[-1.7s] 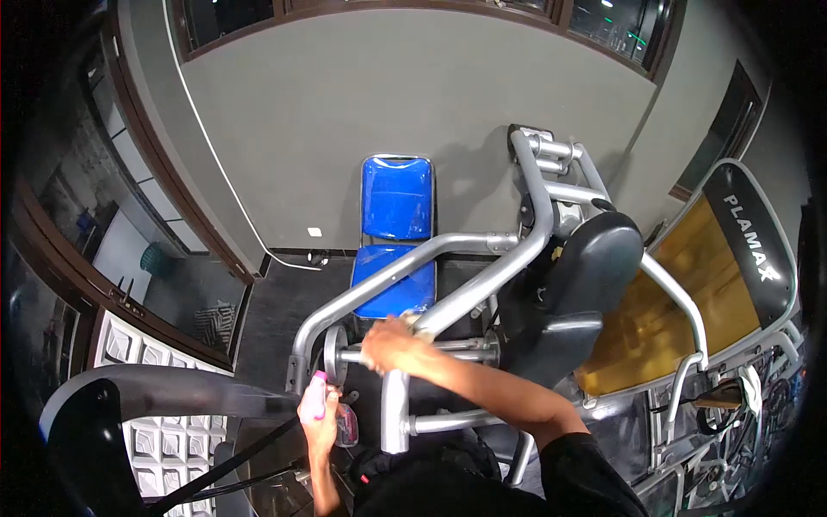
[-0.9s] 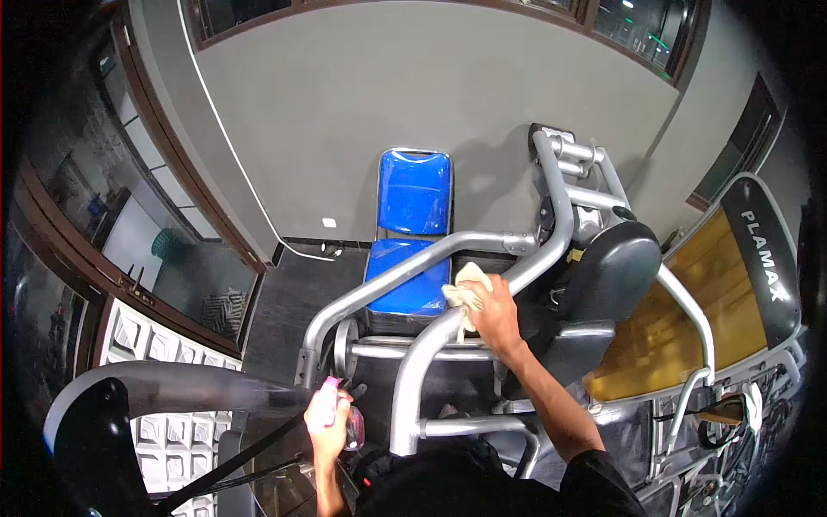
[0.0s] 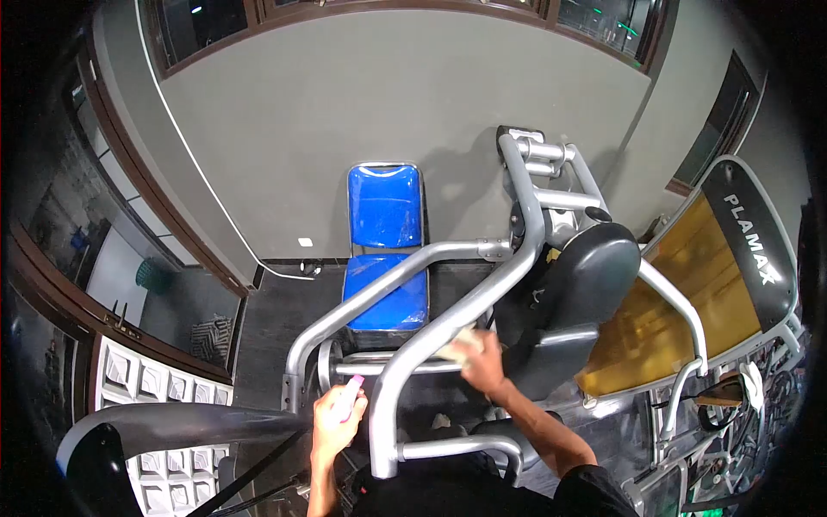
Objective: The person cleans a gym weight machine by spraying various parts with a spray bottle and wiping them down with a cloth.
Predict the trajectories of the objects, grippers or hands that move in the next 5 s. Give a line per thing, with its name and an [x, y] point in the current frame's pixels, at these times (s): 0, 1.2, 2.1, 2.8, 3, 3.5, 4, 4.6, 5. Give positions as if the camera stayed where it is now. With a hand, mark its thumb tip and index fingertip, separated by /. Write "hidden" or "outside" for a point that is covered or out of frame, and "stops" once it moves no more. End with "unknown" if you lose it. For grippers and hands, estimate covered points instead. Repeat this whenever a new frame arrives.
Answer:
pink and white spray bottle: [345, 406] [376, 369] [356, 366] [352, 373] [350, 373] [346, 387] [370, 378] [391, 364] [394, 368]
beige cleaning cloth: [459, 345] [476, 314] [467, 309] [442, 305] [391, 367] [435, 298] [479, 281] [492, 284] [526, 257]
left hand: [363, 401]/[359, 396] [395, 368]/[389, 364] [373, 361]/[367, 362] [373, 365]/[367, 367] [368, 367]/[364, 369] [369, 380]/[362, 379] [390, 378]/[385, 371] [411, 364]/[406, 356] [416, 369]/[410, 362]
right hand: [461, 357]/[456, 346] [484, 309]/[486, 301] [471, 320]/[473, 301] [440, 313]/[434, 304] [374, 371]/[375, 361] [437, 301]/[444, 299] [500, 279]/[492, 269] [493, 302]/[500, 281] [528, 276]/[529, 258]

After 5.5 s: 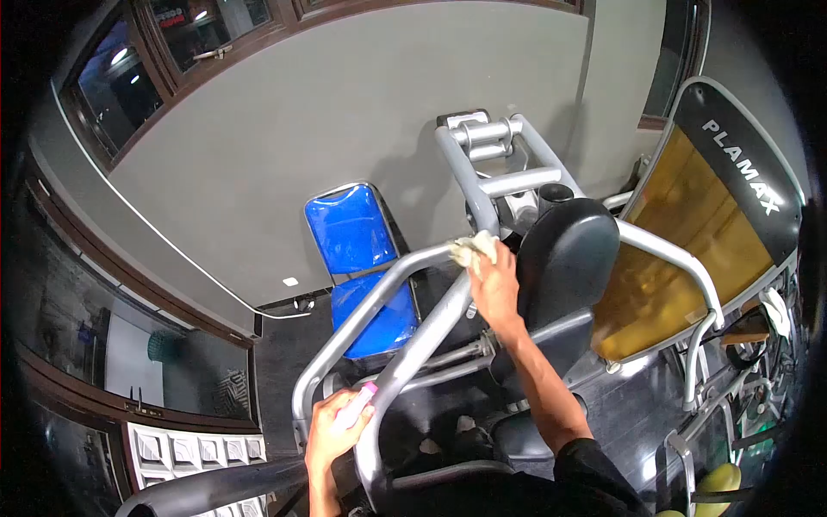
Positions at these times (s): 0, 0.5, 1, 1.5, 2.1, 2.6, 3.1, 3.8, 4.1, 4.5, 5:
pink and white spray bottle: [350, 412] [344, 419] [339, 422] [337, 421] [321, 428] [317, 432] [307, 409] [353, 340] [394, 320] [428, 293] [391, 304]
beige cleaning cloth: [474, 251] [466, 250] [468, 293] [437, 297] [390, 347] [457, 272] [380, 361] [424, 310] [512, 325] [516, 345] [467, 246]
left hand: [373, 410]/[366, 397] [367, 417]/[360, 409] [362, 419]/[356, 413] [357, 417]/[352, 412] [340, 423]/[335, 417] [335, 428]/[328, 423] [321, 404]/[317, 397] [370, 339]/[362, 337] [413, 321]/[405, 320] [446, 294]/[433, 293] [405, 300]/[399, 303]
right hand: [478, 266]/[478, 255] [480, 261]/[477, 251] [475, 297]/[476, 279] [450, 301]/[450, 286] [364, 388]/[359, 384] [453, 268]/[459, 256] [388, 362]/[387, 360] [443, 331]/[430, 323] [523, 342]/[519, 322] [529, 360]/[527, 343] [483, 248]/[483, 253]

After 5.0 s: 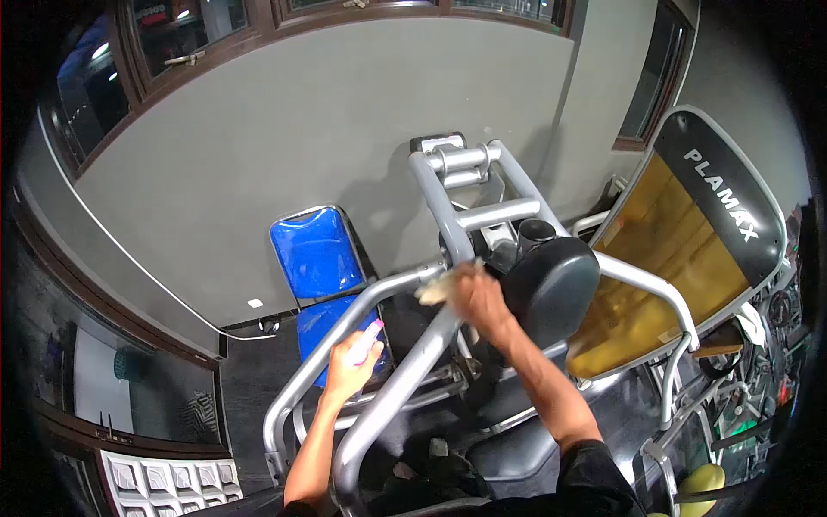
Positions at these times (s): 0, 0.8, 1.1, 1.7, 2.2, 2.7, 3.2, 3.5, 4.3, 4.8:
pink and white spray bottle: [364, 349] [354, 393] [358, 412] [322, 470] [310, 509] outside outside outside outside outside
beige cleaning cloth: [443, 286] [431, 239] [438, 261] [398, 353] [394, 376] [395, 366] [380, 377] [397, 365] [368, 402] [400, 367]
left hand: [379, 345]/[373, 347] [375, 388]/[368, 386] [380, 406]/[372, 397] [347, 466]/[338, 460] [337, 504]/[330, 498] [303, 514]/[299, 510] outside outside outside outside
right hand: [460, 289]/[459, 293] [435, 243]/[433, 231] [434, 267]/[438, 256] [411, 357]/[402, 350] [414, 383]/[402, 376] [405, 370]/[392, 361] [399, 388]/[384, 380] [410, 378]/[399, 368] [391, 408]/[373, 405] [418, 378]/[399, 370]

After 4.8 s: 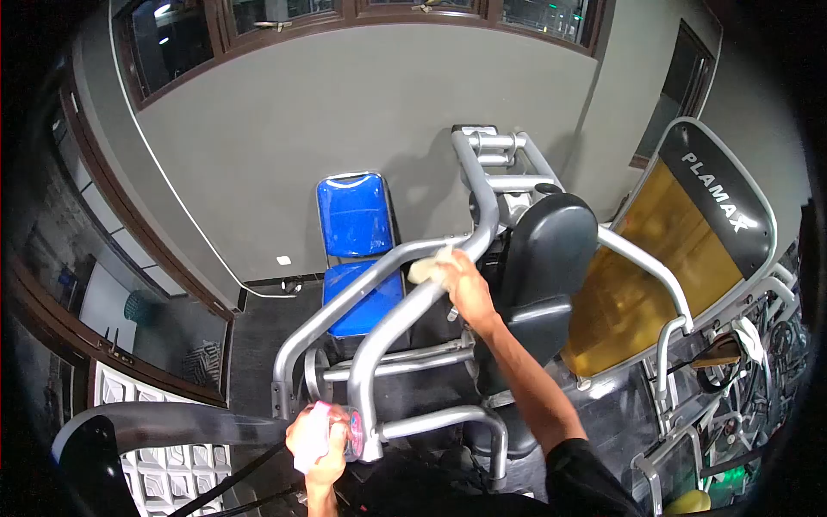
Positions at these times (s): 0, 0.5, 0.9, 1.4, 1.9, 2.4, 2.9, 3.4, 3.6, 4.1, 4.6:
pink and white spray bottle: [328, 433] [427, 460] [516, 470] [535, 406] [555, 402] [597, 369] [560, 388] [555, 374] [556, 388] [562, 400] [563, 410]
beige cleaning cloth: [433, 268] [441, 310] [501, 387] [553, 441] [557, 421] [582, 378] [581, 218] [554, 227] [534, 295] [575, 240] [569, 287]
left hand: [341, 423]/[335, 418] [449, 447]/[441, 442] [538, 469]/[521, 460] [550, 393]/[540, 382] [569, 387]/[559, 387] [605, 354]/[595, 346] [564, 376]/[561, 377] [562, 361]/[560, 362] [564, 377]/[560, 377] [570, 389]/[566, 389] [571, 399]/[568, 400]
right hand: [447, 279]/[432, 269] [453, 329]/[437, 316] [512, 390]/[505, 378] [557, 449]/[555, 442] [561, 425]/[558, 417] [590, 381]/[587, 370] [574, 230]/[573, 217] [560, 240]/[556, 228] [535, 313]/[525, 302] [588, 248]/[582, 240] [568, 302]/[559, 288]

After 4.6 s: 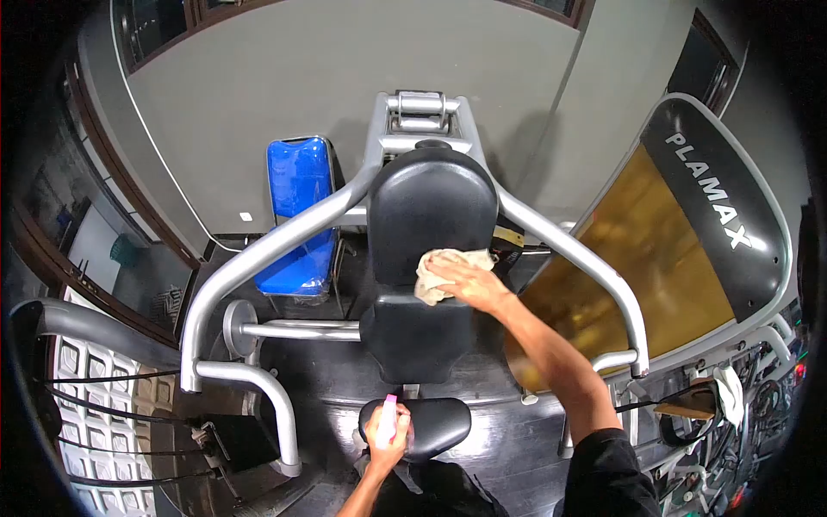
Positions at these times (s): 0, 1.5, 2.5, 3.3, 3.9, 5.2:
pink and white spray bottle: [392, 424] [394, 425] [357, 429] [376, 435] [384, 436] [353, 442]
beige cleaning cloth: [447, 273] [478, 292] [358, 189] [498, 238] [496, 180] [357, 205]
left hand: [407, 415]/[403, 414] [406, 416]/[400, 414] [366, 417]/[364, 415] [383, 421]/[380, 422] [393, 425]/[389, 424] [363, 429]/[359, 427]
right hand: [443, 292]/[428, 271] [474, 297]/[478, 282] [361, 199]/[357, 193] [501, 246]/[502, 231] [499, 186]/[505, 173] [348, 235]/[353, 228]

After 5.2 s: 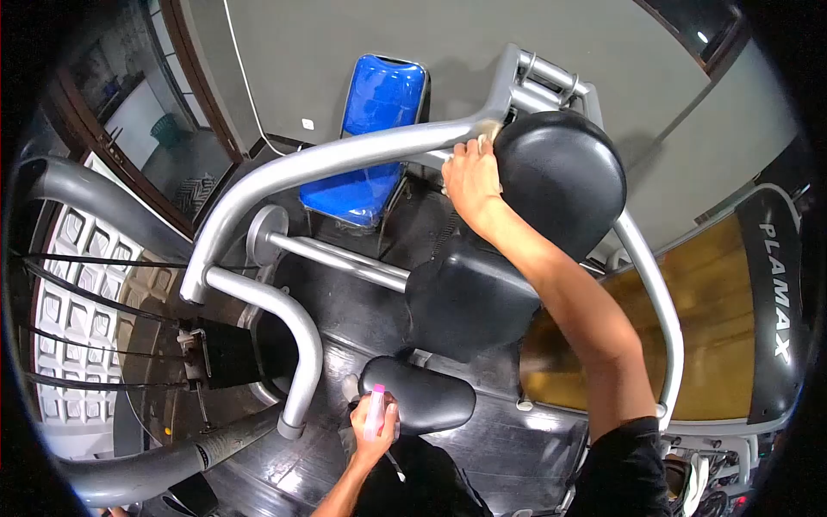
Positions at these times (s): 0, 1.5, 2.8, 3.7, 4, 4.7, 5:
pink and white spray bottle: [375, 415] [402, 422] [431, 353] [427, 390] [401, 418] [393, 424] [391, 424]
beige cleaning cloth: [476, 145] [624, 192] [470, 395] [481, 399] [509, 281] [467, 287] [457, 303]
left hand: [391, 402]/[388, 400] [420, 414]/[416, 410] [449, 348]/[443, 349] [441, 386]/[440, 379] [417, 413]/[413, 406] [407, 418]/[406, 413] [408, 418]/[405, 414]
right hand: [454, 173]/[460, 168] [635, 226]/[630, 203] [472, 409]/[483, 387] [478, 410]/[494, 392] [499, 298]/[505, 277] [470, 314]/[463, 302] [456, 326]/[451, 311]

